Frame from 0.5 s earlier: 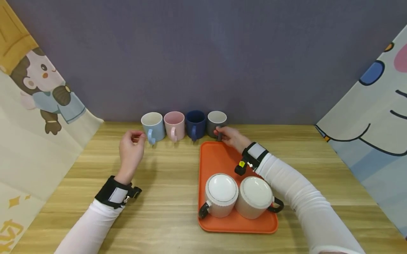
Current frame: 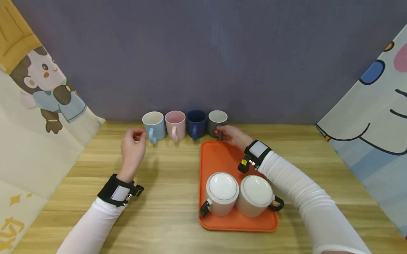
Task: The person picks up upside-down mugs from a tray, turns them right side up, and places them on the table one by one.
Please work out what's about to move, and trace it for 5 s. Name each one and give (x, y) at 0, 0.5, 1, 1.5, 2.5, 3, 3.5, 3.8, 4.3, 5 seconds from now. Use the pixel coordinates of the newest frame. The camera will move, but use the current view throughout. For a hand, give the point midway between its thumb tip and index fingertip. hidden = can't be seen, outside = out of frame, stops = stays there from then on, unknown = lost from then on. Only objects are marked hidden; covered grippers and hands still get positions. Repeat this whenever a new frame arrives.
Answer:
white ribbed mug with black handle: (255, 195) (255, 195) (255, 195) (255, 195) (255, 195) (255, 195) (255, 195) (255, 195) (252, 203) (253, 203)
left hand: (143, 133) (147, 129) (150, 126) (158, 124) (170, 123) (177, 124) (185, 124) (190, 124) (197, 125) (206, 128)
right hand: (217, 129) (221, 128) (231, 129) (235, 133) (256, 163) (267, 181) (273, 196) (275, 206) (275, 210) (277, 211)

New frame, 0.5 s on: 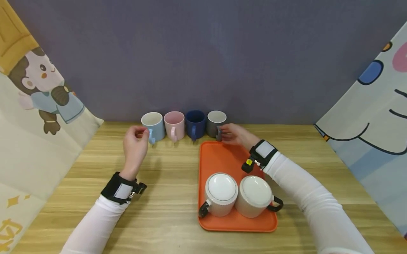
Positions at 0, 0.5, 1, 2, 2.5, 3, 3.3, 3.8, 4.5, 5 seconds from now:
left hand: (145, 130) (149, 127) (157, 124) (169, 124) (176, 125) (184, 125) (189, 124) (196, 126) (205, 128) (211, 134)
right hand: (220, 129) (230, 129) (234, 134) (255, 163) (266, 181) (272, 196) (274, 207) (275, 210) (276, 211) (279, 211)

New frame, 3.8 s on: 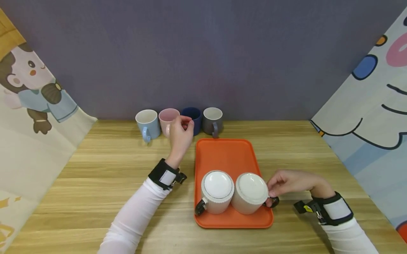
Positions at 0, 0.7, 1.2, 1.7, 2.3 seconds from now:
white ribbed mug with black handle: (250, 193) (251, 193) (252, 193) (252, 191) (249, 159)
left hand: (192, 120) (202, 122) (208, 128) (205, 126) (200, 123)
right hand: (272, 199) (274, 200) (277, 199) (277, 196) (275, 168)

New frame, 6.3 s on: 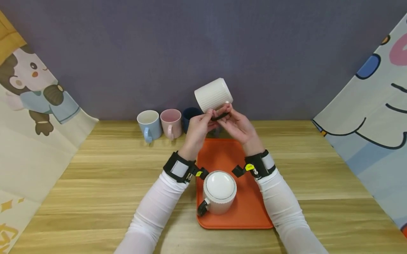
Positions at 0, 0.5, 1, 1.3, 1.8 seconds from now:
right hand: (230, 104) (226, 106) (223, 107) (223, 109) (223, 111)

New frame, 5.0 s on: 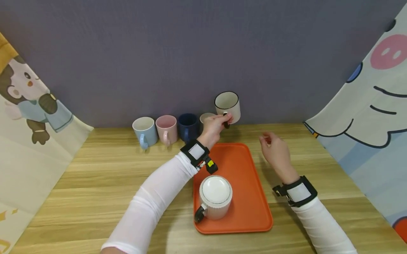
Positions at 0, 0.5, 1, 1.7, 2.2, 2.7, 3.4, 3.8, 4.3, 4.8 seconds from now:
white ribbed mug with black handle: hidden (231, 113) (231, 117) (230, 122) stops

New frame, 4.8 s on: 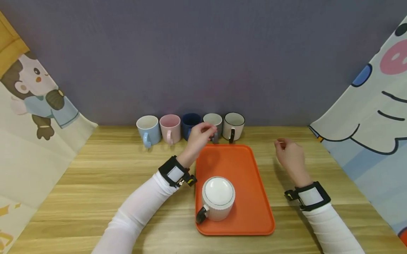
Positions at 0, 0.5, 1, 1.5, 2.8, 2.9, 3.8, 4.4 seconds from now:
white ribbed mug with black handle: (218, 198) (218, 198) (218, 198) (218, 198) (218, 198) (218, 197) (219, 195) (217, 179)
left hand: (218, 128) (212, 137) (209, 152) (206, 166) (204, 221) (206, 220) (208, 215) (211, 195)
right hand: (281, 141) (269, 139) (260, 138) (253, 140) (242, 140) (241, 141) (238, 142) (242, 139)

